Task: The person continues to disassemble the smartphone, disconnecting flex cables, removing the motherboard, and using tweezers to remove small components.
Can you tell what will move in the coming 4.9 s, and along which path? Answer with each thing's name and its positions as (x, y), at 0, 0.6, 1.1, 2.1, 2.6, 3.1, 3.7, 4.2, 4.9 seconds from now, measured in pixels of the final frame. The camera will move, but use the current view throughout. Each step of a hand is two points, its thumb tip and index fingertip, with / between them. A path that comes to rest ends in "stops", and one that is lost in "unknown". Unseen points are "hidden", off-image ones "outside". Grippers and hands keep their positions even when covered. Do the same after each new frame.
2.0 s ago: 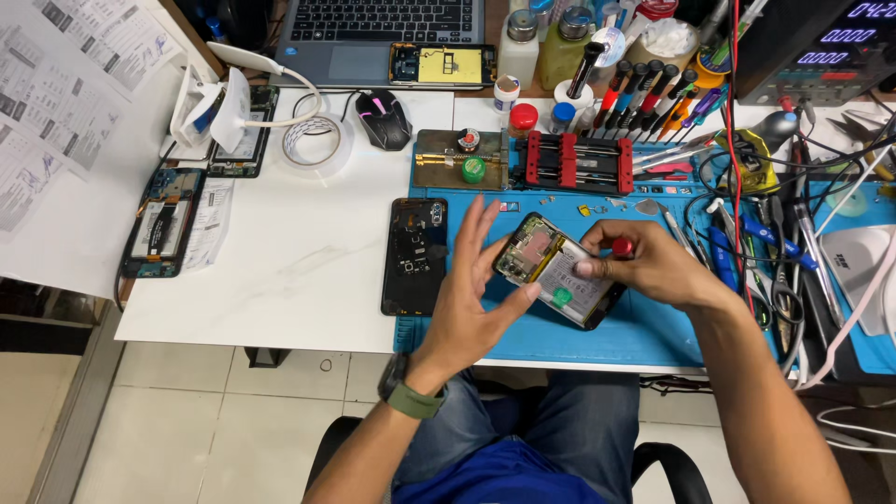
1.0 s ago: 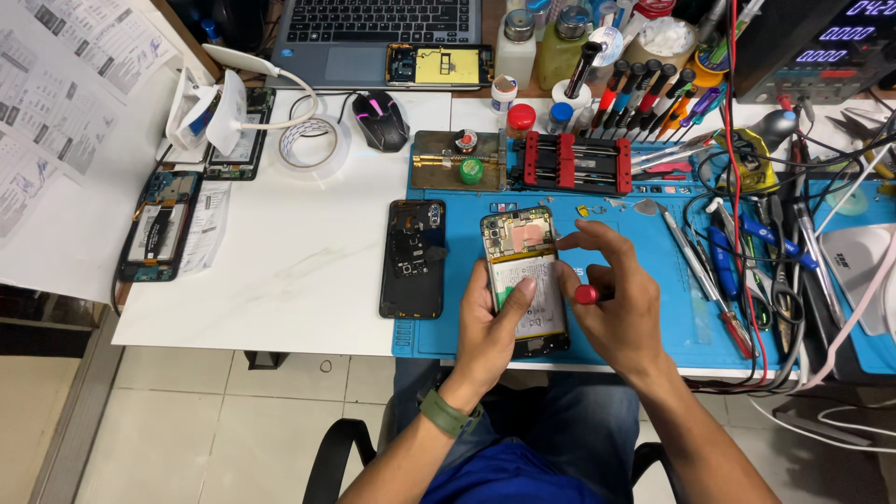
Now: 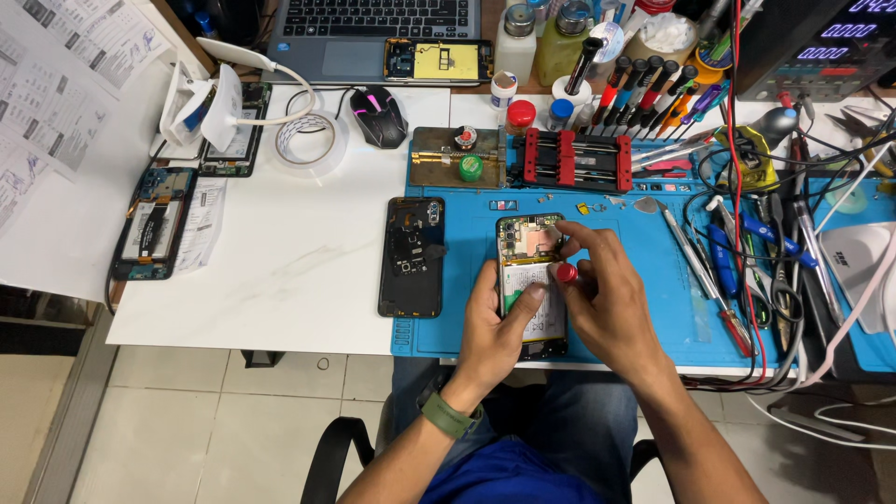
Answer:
silver precision screwdriver with red cap: (567, 274) (581, 290) (553, 314) (541, 312) (547, 308) (549, 313) (681, 277) (677, 304) (639, 305)
left hand: (545, 287)/(534, 256) (545, 284)/(540, 265) (544, 284)/(539, 264) (542, 295)/(544, 281) (547, 292)/(543, 274) (546, 295)/(540, 270) stops
right hand: (568, 267)/(557, 225) (555, 273)/(557, 264) (548, 272)/(566, 216) (537, 273)/(549, 219) (545, 275)/(553, 222) (546, 273)/(546, 227) (695, 249)/(675, 215) (643, 298)/(651, 326) (698, 250)/(712, 252)

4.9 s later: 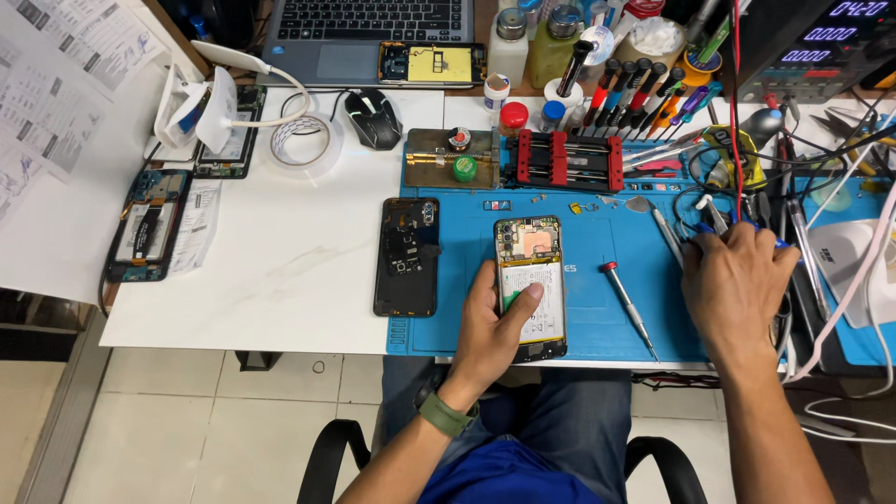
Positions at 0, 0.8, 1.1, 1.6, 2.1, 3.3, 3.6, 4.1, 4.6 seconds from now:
opened smartphone with exposed white battery: (531, 287) (531, 286) (530, 284) (532, 286) (532, 285) (530, 292) (526, 289) (525, 297) (513, 308)
curved tweezers with black grip: hidden (570, 291) (562, 287) (568, 288) (550, 279) (584, 295) (604, 298) (599, 289) (659, 273)
left hand: (538, 287)/(533, 267) (544, 276)/(533, 263) (543, 273)/(536, 261) (546, 278)/(535, 259) (548, 275)/(537, 265) (526, 248)/(536, 263) (522, 255)/(508, 291) (523, 272)/(531, 264) (518, 296)/(506, 276)
right hand: (690, 248)/(704, 250) (559, 281)/(560, 268) (555, 276)/(552, 264) (557, 274)/(554, 265) (552, 281)/(546, 279) (557, 291)/(560, 279) (576, 297)/(585, 289) (581, 290)/(585, 281) (640, 270)/(648, 255)

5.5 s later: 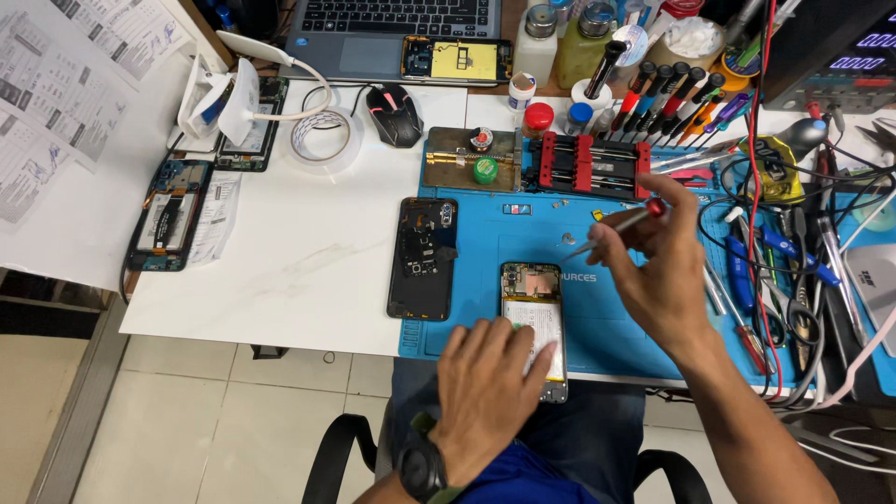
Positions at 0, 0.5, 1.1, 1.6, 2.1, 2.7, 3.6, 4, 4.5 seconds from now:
silver precision screwdriver with red cap: (616, 230) (558, 224) (539, 248) (531, 248) (547, 250) (558, 249) (581, 244) (600, 263) (607, 272)
curved tweezers with black grip: (690, 318) (697, 341) stops
left hand: (555, 342)/(525, 347) (583, 399)/(567, 332) (570, 408)/(567, 332) (572, 408)/(567, 334) (583, 408)/(571, 344) (525, 262)/(518, 249) (509, 230)/(499, 229) (484, 238)/(514, 210) (581, 413)/(575, 350)
right hand: (595, 233)/(637, 187) (547, 237)/(565, 171) (527, 232)/(540, 236) (538, 239)/(532, 235) (555, 245)/(553, 247) (575, 233)/(569, 239) (583, 226)/(579, 233) (595, 252)/(592, 259) (599, 260)/(598, 265)

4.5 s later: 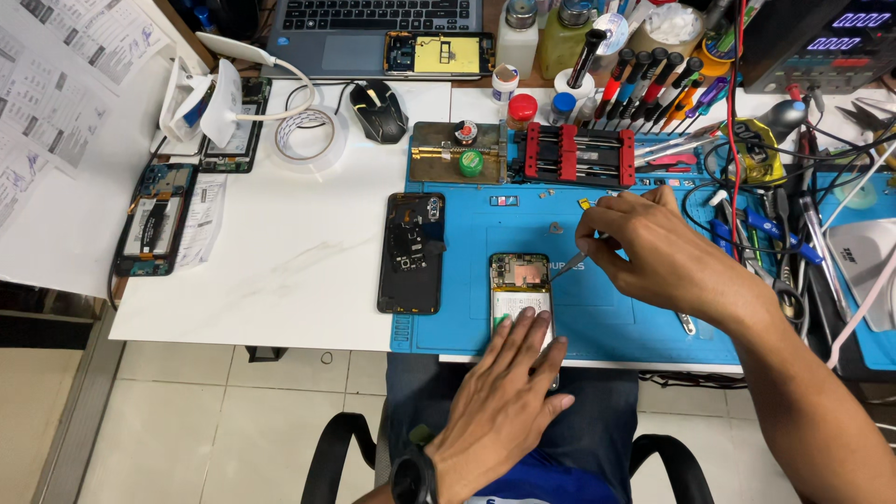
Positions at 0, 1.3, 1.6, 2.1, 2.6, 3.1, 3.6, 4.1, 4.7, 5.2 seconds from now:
silver precision screwdriver with red cap: (582, 255) (562, 267) (563, 264) (572, 258) (569, 268) (565, 227) (537, 204) (567, 207) (604, 239) (610, 277)
left hand: (572, 399)/(564, 337) (564, 392)/(558, 338) (564, 390)/(558, 336) (564, 391)/(556, 337) (562, 391)/(556, 336) (580, 394)/(560, 347) (504, 226)/(497, 219) (507, 220)/(496, 220) (496, 285)/(488, 247) (555, 344)/(491, 242)
right hand: (584, 247)/(584, 253) (552, 254)/(566, 256) (561, 266)/(549, 248) (563, 274)/(549, 242) (569, 263)/(565, 264) (575, 228)/(561, 223) (541, 202)/(541, 203) (576, 202)/(575, 203) (637, 246)/(626, 241) (629, 294)/(626, 274)

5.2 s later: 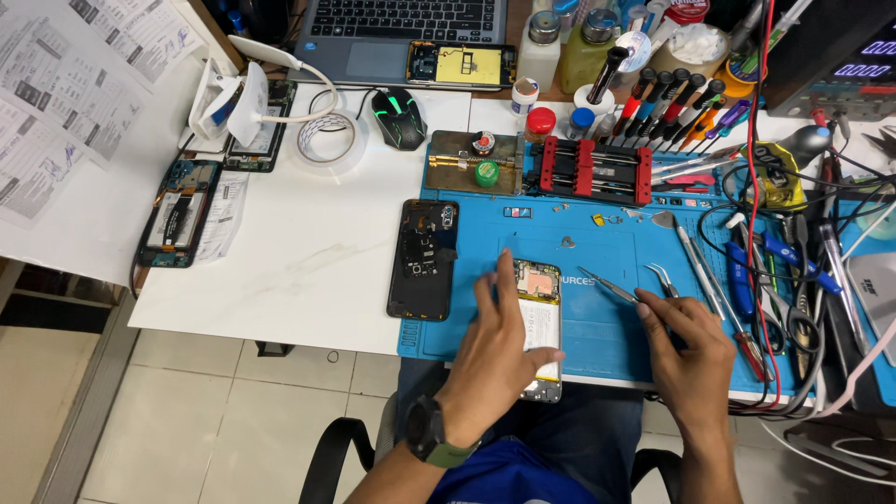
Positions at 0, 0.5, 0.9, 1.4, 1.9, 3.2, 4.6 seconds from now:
silver precision screwdriver with red cap: (622, 293) (623, 305) (653, 261) stops
curved tweezers with black grip: (669, 287) (669, 287) (657, 270) (577, 265) (568, 259) (570, 254) (548, 227)
left hand: (562, 357)/(504, 251) (545, 346)/(507, 263) (528, 320)/(501, 252) stops
right hand: (641, 310)/(638, 291) (639, 326)/(646, 312) (637, 267)/(641, 251) (557, 271)/(554, 256) (556, 264)/(548, 252) (552, 249)/(555, 251) (537, 226)/(539, 230)

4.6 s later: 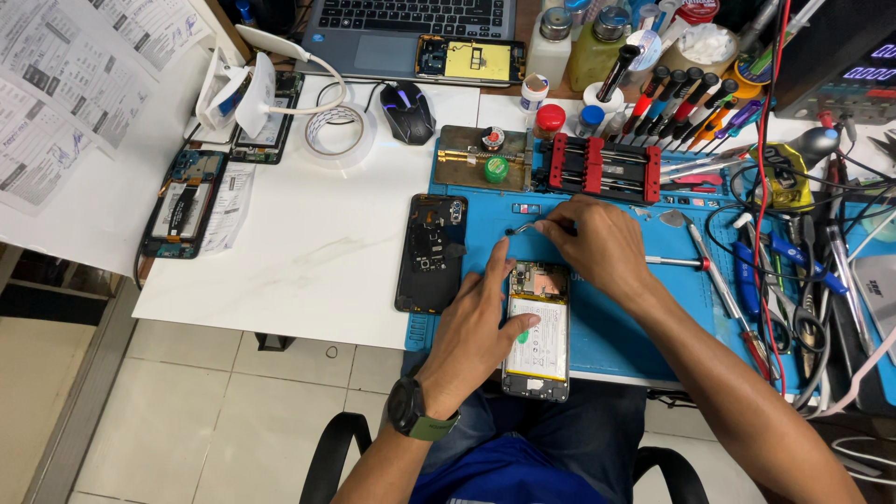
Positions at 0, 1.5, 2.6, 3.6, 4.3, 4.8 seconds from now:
curved tweezers with black grip: (557, 225) (560, 225) (566, 284) (576, 275) (580, 280) (576, 283)
left hand: (536, 315)/(503, 239) (536, 316)/(503, 240) (535, 315)/(504, 239) (537, 316)/(509, 241) (537, 316)/(521, 242) (540, 311)/(505, 231)
right hand: (546, 224)/(547, 228) (552, 222)/(550, 228) (561, 285)/(559, 277) (560, 272)/(556, 268) (567, 275)/(563, 275) (558, 278)/(551, 272)

